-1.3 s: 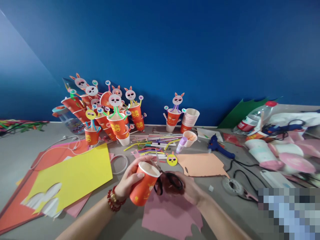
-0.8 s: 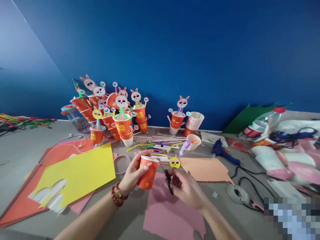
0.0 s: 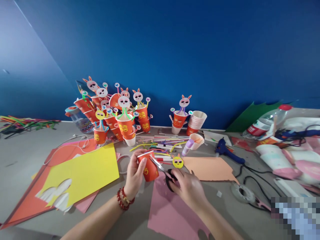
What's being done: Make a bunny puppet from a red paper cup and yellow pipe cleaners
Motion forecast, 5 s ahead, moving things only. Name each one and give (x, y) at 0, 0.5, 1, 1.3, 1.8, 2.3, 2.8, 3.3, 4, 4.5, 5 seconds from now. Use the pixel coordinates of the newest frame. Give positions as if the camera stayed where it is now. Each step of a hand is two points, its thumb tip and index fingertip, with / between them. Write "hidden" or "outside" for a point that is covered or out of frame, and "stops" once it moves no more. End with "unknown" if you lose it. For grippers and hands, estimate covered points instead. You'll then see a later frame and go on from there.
red paper cup: (150, 166) (152, 167) (153, 167) (153, 168) (154, 170) (160, 174) (160, 176) (161, 179) (162, 187) (164, 186) (152, 176)
black-handled scissors: (165, 173) (167, 172) (168, 172) (169, 172) (183, 164) (183, 161) (185, 165) (195, 168) (181, 187) (182, 186) (193, 178)
left hand: (145, 157)/(146, 152) (147, 159)/(148, 160) (148, 159)/(149, 162) (149, 160)/(149, 161) (147, 160)/(148, 158) (160, 185)/(157, 162) (159, 184)/(154, 155) (162, 186)/(157, 156) (158, 186)/(164, 160) (159, 186)/(166, 163) (147, 164)/(153, 153)
right hand: (172, 179)/(172, 178) (174, 178)/(175, 178) (174, 178)/(175, 180) (175, 177)/(176, 179) (176, 168)/(182, 171) (172, 175)/(174, 172) (172, 183)/(173, 173) (174, 181)/(176, 172) (171, 192)/(170, 180) (172, 193)/(170, 180) unknown

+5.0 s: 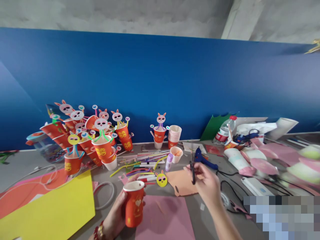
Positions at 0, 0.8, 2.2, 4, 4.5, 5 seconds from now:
red paper cup: (134, 203) (132, 203) (125, 178) (110, 191) (110, 186) (110, 186)
black-handled scissors: (164, 200) (177, 182) stops
left hand: (127, 190)/(135, 174) (124, 190)/(137, 176) (130, 183)/(124, 166) (114, 195)/(108, 182) (114, 192)/(104, 179) (114, 194)/(103, 178)

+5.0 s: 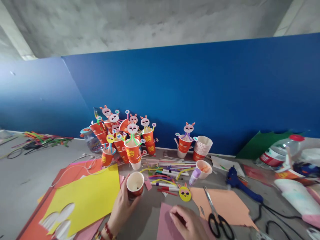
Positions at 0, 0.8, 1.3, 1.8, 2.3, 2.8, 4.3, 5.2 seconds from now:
left hand: (138, 192)/(130, 175) (137, 193)/(131, 179) (137, 194)/(132, 179) (137, 193)/(132, 177) (137, 193)/(131, 176) (137, 195)/(129, 174) (130, 190)/(126, 176) (127, 189)/(124, 177)

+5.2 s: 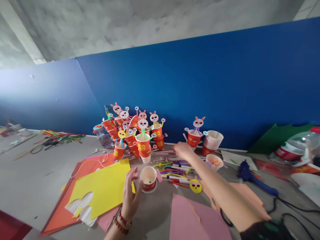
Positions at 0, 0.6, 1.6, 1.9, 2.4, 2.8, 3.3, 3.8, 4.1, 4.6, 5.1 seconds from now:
pale pink straw: hidden (176, 201) (170, 202) (168, 203) (168, 206) (168, 202) (168, 199) (171, 202) (170, 204) (174, 212) (173, 201)
yellow pipe cleaners: (171, 165) (171, 165) (171, 165) (171, 165) (171, 165) (171, 165) (171, 165) (176, 158) (190, 201) (207, 235) (206, 222)
left hand: (140, 181)/(136, 169) (175, 211)/(181, 212) (172, 189)/(171, 197) (170, 189)/(169, 199) (170, 189)/(169, 199) (170, 188)/(170, 196) (170, 188)/(170, 196) (174, 191)/(172, 201) (172, 187)/(175, 199) (190, 212)/(185, 215) (184, 199)/(182, 205)
right hand: (173, 153)/(173, 150) (183, 203)/(178, 204) (188, 187)/(187, 191) (181, 170)/(178, 173) (185, 164)/(178, 158) (177, 175)/(176, 176) (165, 163)/(165, 158) (176, 162)/(177, 164) (189, 199)/(190, 202) (191, 209)/(188, 205) (186, 196)/(184, 196)

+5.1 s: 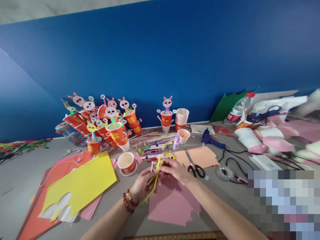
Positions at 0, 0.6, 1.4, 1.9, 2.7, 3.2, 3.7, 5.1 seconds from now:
pale pink straw: (150, 175) (153, 176) (153, 176) (153, 178) (155, 179) (154, 180) (154, 179) (153, 176)
yellow pipe cleaners: (154, 180) (155, 176) (157, 177) (158, 181) (157, 178) (160, 169) (162, 167) (151, 185)
left hand: (158, 170)/(158, 175) (159, 171)/(161, 176) (161, 177)/(159, 180) (163, 177)/(161, 183) (163, 178)/(165, 184) (161, 172)/(166, 183) stops
right hand: (158, 168)/(159, 168) (160, 165)/(161, 168) (160, 170)/(161, 172) (159, 171)/(160, 172) (162, 165)/(163, 168) (172, 154)/(172, 158) (172, 154)/(172, 156) (158, 169)/(161, 176)

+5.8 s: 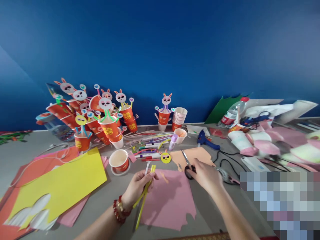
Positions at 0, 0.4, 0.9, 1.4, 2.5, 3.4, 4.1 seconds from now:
black-handled scissors: (190, 166) (191, 166) (176, 175) (170, 181) (171, 183) (172, 184) (173, 185)
yellow pipe cleaners: (146, 190) (143, 191) (140, 191) (141, 194) (141, 196) stops
left hand: (155, 171)/(157, 180) (152, 170)/(155, 179) (150, 170)/(154, 180) (153, 178)/(156, 188) (154, 177)/(158, 189) stops
right hand: (190, 169)/(193, 169) (195, 168)/(199, 173) (173, 180)/(181, 179) (172, 191)/(178, 185) (170, 194)/(181, 188) (167, 197)/(181, 189) (170, 193)/(184, 191)

